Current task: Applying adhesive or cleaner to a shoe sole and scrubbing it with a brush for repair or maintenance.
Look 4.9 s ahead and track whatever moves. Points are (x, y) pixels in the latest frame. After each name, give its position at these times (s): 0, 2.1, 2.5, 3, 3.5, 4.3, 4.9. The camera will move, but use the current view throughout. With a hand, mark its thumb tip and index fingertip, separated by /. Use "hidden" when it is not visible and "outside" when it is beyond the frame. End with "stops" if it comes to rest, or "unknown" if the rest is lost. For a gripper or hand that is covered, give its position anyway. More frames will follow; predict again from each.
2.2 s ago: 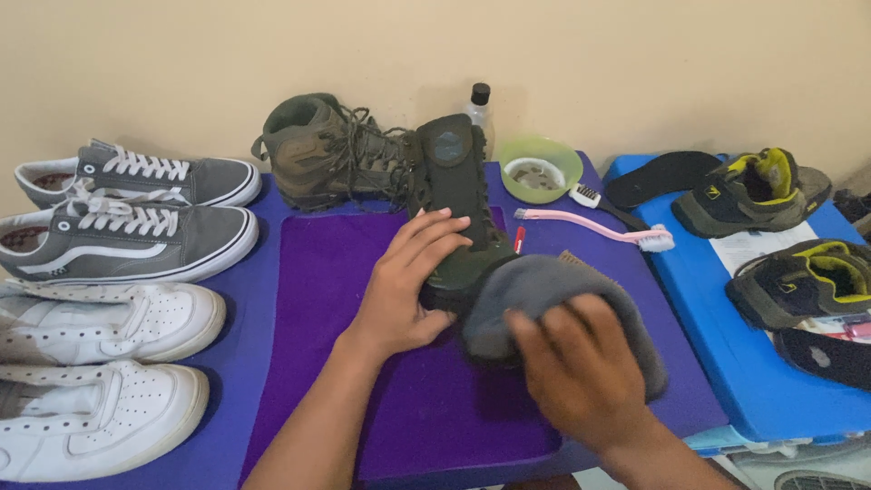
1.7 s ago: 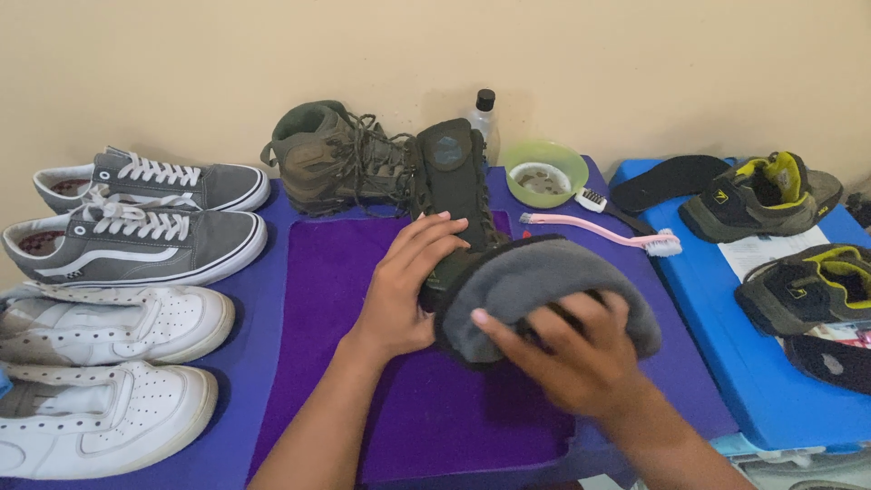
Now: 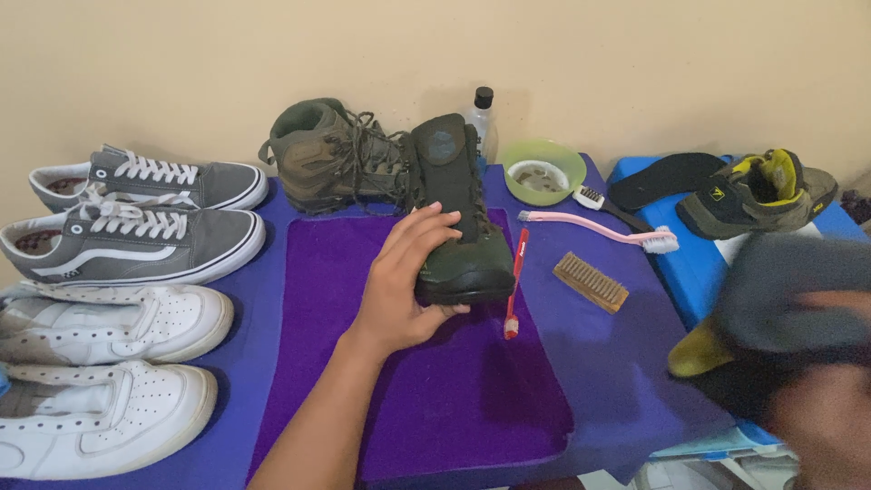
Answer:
dark green hiking boot with black sole: (456, 215) (465, 219) (469, 218) (459, 210) (375, 142) (434, 184) (455, 192)
gray and yellow cloth: (776, 320) (777, 389) (675, 366) stops
red toothbrush: (516, 282) (516, 282) (516, 282) (516, 287) (524, 291) (530, 299) (530, 299)
left hand: (475, 307)/(459, 237) (475, 294)/(470, 238) (468, 292)/(483, 245) (472, 277)/(468, 231) (319, 149)/(287, 91) (416, 55)/(424, 83) (408, 95)/(410, 90)
right hand: (832, 330)/(810, 306) (689, 376)/(760, 371) (578, 311)/(569, 271) (525, 259)/(512, 254) (521, 256)/(510, 257) (513, 250)/(503, 218) (505, 258)/(492, 212)

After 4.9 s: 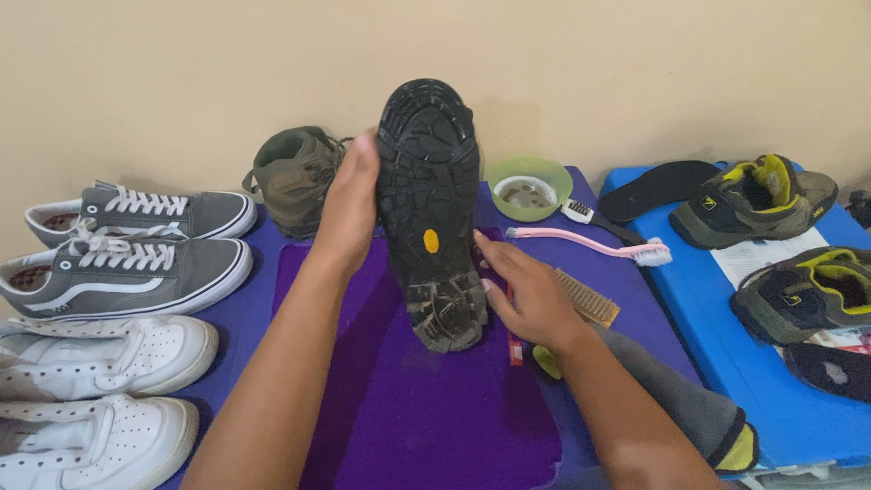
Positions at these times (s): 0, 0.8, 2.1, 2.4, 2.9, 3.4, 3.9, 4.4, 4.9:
dark green hiking boot with black sole: (430, 215) (414, 211) (411, 211) (414, 211) (414, 212) (414, 211) (413, 209) (433, 205) (459, 212)
red toothbrush: (512, 327) (510, 309) (569, 197) (557, 206) (554, 202) (554, 203) (558, 207) (562, 203) (598, 206)
left hand: (372, 123)/(383, 115) (396, 230)/(383, 192) (391, 232)/(381, 197) (395, 233)/(387, 199) (395, 233)/(389, 200) (396, 235)/(388, 201) (410, 248)/(391, 201) (423, 253)/(394, 189) (439, 275)/(414, 205)
right hand: (489, 278)/(474, 231) (504, 278)/(513, 244) (615, 208)/(592, 193) (590, 203)/(568, 197) (586, 209)/(571, 200) (584, 211)/(572, 197) (582, 211)/(573, 198) (587, 207)/(578, 194) (643, 202)/(621, 201)

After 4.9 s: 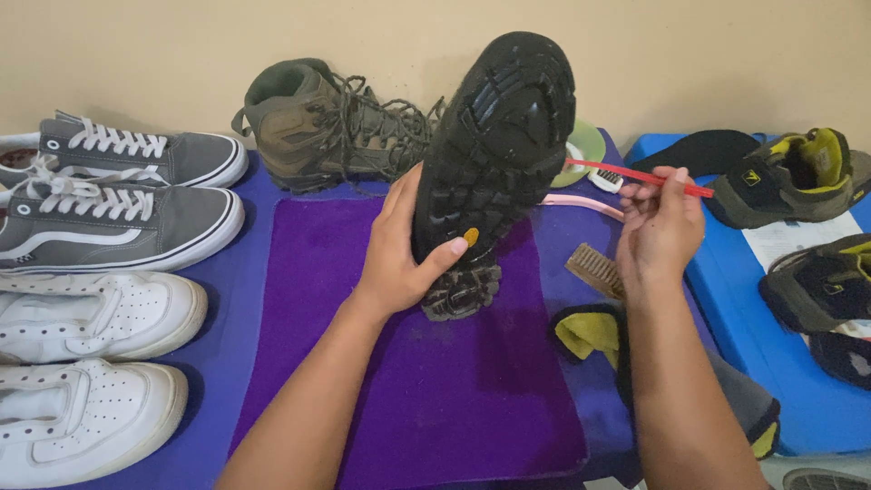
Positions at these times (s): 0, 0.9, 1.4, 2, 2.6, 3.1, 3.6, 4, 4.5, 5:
red toothbrush: (637, 176) (568, 236) (579, 239) (567, 240) (562, 243) (559, 243) (572, 234) (562, 244) stops
right hand: (684, 174)/(659, 171) (612, 201)/(596, 213) (620, 206)/(597, 220) (606, 203)/(584, 219) (606, 203)/(583, 217) (600, 202)/(578, 219) (614, 202)/(591, 215) (599, 206)/(580, 221) (600, 201)/(581, 218) (601, 197)/(583, 215)

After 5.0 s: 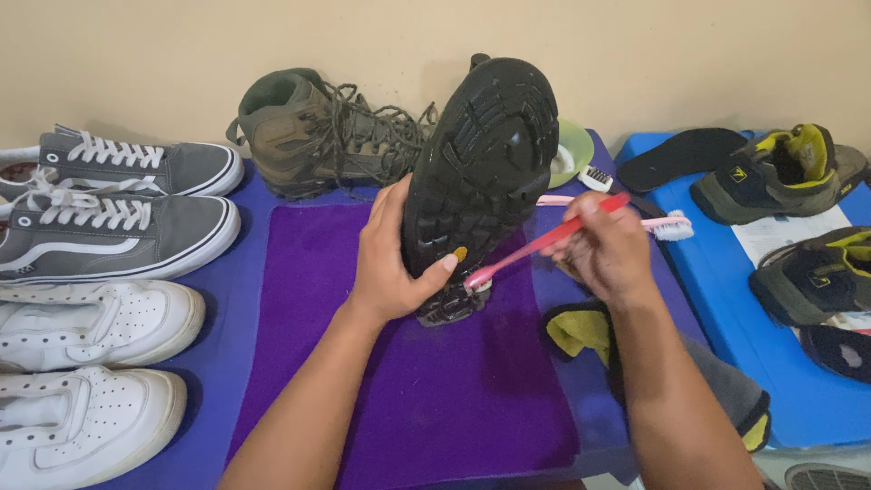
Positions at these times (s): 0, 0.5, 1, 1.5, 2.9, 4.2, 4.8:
right hand: (589, 198)/(572, 215) (588, 200)/(572, 217) (586, 205)/(570, 221) (591, 213)/(568, 226) (605, 208)/(580, 221) (585, 207)/(571, 224) (590, 210)/(575, 222)

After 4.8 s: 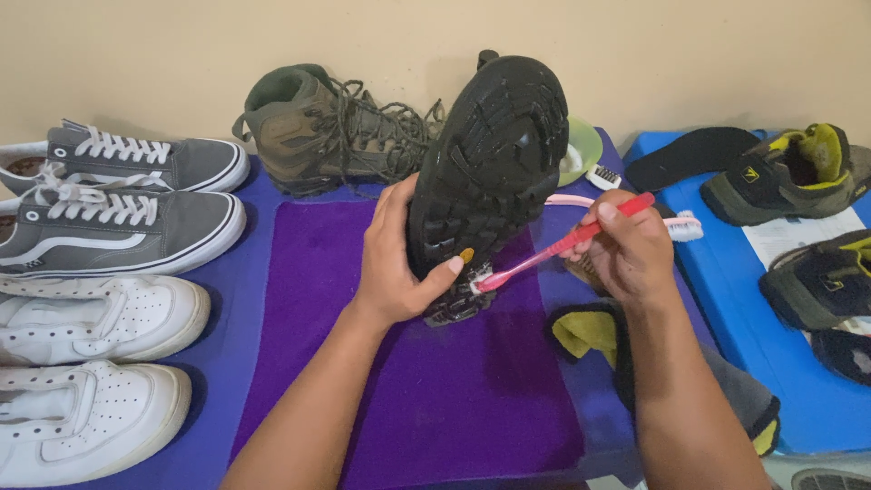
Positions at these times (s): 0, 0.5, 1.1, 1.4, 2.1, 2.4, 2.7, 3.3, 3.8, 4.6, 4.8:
red toothbrush: (568, 242) (558, 248) (562, 242) (546, 251) (562, 243) (551, 246) (559, 247) (573, 240) (555, 246) stops
right hand: (597, 209)/(581, 221) (586, 219)/(572, 226) (592, 221)/(574, 229) (582, 226)/(565, 231) (591, 213)/(575, 226) (593, 212)/(574, 226) (589, 214)/(573, 226) (604, 205)/(587, 223) (589, 212)/(571, 226) stops

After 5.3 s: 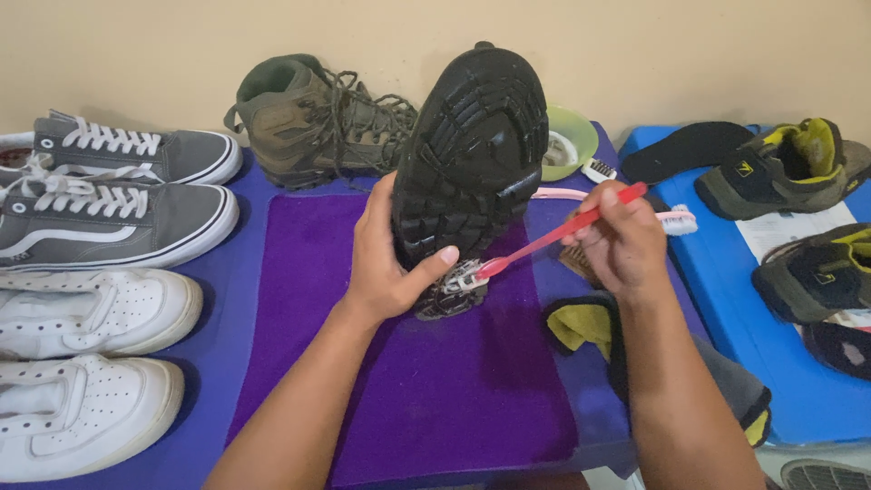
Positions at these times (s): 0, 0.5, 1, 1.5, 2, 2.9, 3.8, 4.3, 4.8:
dark green hiking boot with black sole: (465, 180) (411, 175) (404, 181) (405, 182) (393, 160) (426, 176) (377, 164) (375, 173) (396, 176)
red toothbrush: (562, 230) (571, 230) (558, 220) (562, 219) (613, 162) (584, 161) (549, 224) (532, 243) (550, 212)
left hand: (452, 256)/(414, 171) (390, 215)/(389, 184) (375, 199)/(381, 184) (377, 198)/(382, 183) (382, 211)/(364, 172) (412, 235)/(390, 184) (373, 211)/(351, 164) (377, 216)/(349, 182) (402, 219)/(321, 157)
right hand: (607, 196)/(580, 212) (630, 193)/(599, 206) (606, 208)/(588, 200) (607, 201)/(589, 198) (642, 168)/(628, 159) (598, 176)/(592, 154) (602, 199)/(565, 204) (575, 224)/(548, 226) (584, 178)/(553, 177)

